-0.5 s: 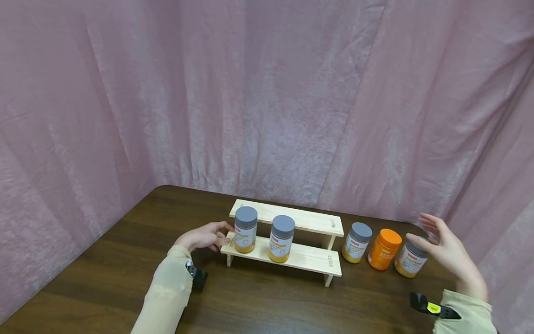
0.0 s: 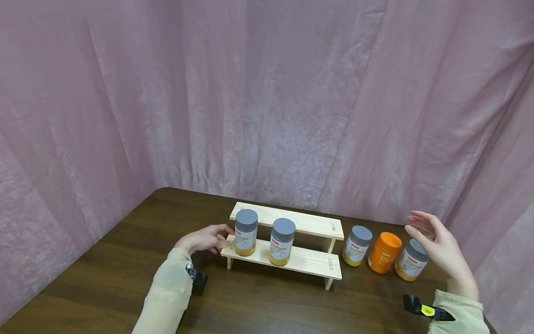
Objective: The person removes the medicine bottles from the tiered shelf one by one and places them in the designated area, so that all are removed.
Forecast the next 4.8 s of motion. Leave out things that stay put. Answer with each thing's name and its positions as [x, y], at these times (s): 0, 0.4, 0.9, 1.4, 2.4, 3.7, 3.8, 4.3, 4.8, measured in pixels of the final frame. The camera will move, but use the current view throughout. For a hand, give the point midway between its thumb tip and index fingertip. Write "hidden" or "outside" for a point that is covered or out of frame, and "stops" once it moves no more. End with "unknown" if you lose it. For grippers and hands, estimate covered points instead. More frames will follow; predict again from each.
grey-lidded medicine bottle with white and yellow label: [281, 242] [281, 242] [281, 242] [281, 242] [281, 242] [281, 242] [281, 243] [284, 245] [298, 242]
right hand: [403, 219] [399, 216] [375, 215] [366, 214] [337, 216] [286, 233] [283, 236] [281, 240] [295, 238]

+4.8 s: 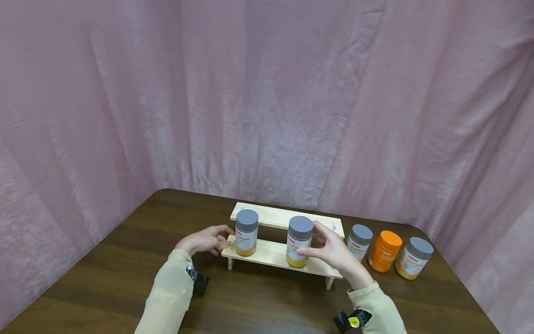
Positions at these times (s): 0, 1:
grey-lidded medicine bottle with white and yellow label: [299, 242] [368, 228]
right hand: [295, 237] [368, 221]

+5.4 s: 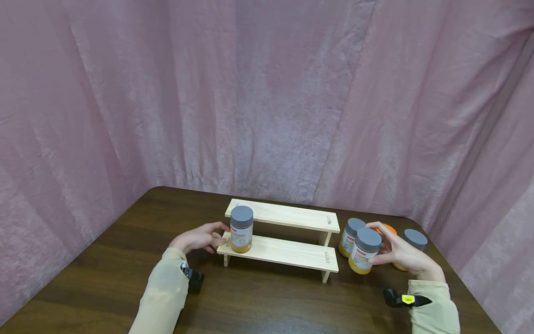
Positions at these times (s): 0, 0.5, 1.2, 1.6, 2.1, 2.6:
grey-lidded medicine bottle with white and yellow label: [365, 251] [359, 261] stops
right hand: [362, 243] [355, 250] [355, 251] [361, 239] [354, 227] [329, 221]

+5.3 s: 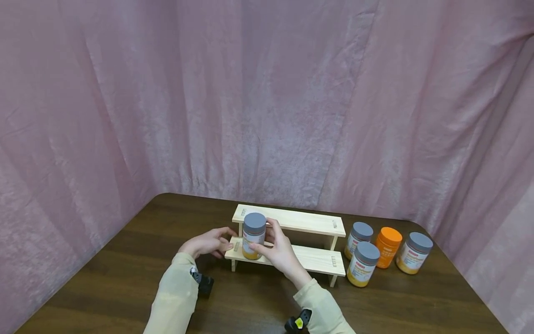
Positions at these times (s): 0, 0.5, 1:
grey-lidded medicine bottle with white and yellow label: [253, 237] [265, 233] [284, 237]
right hand: [253, 230] [264, 226] [282, 229]

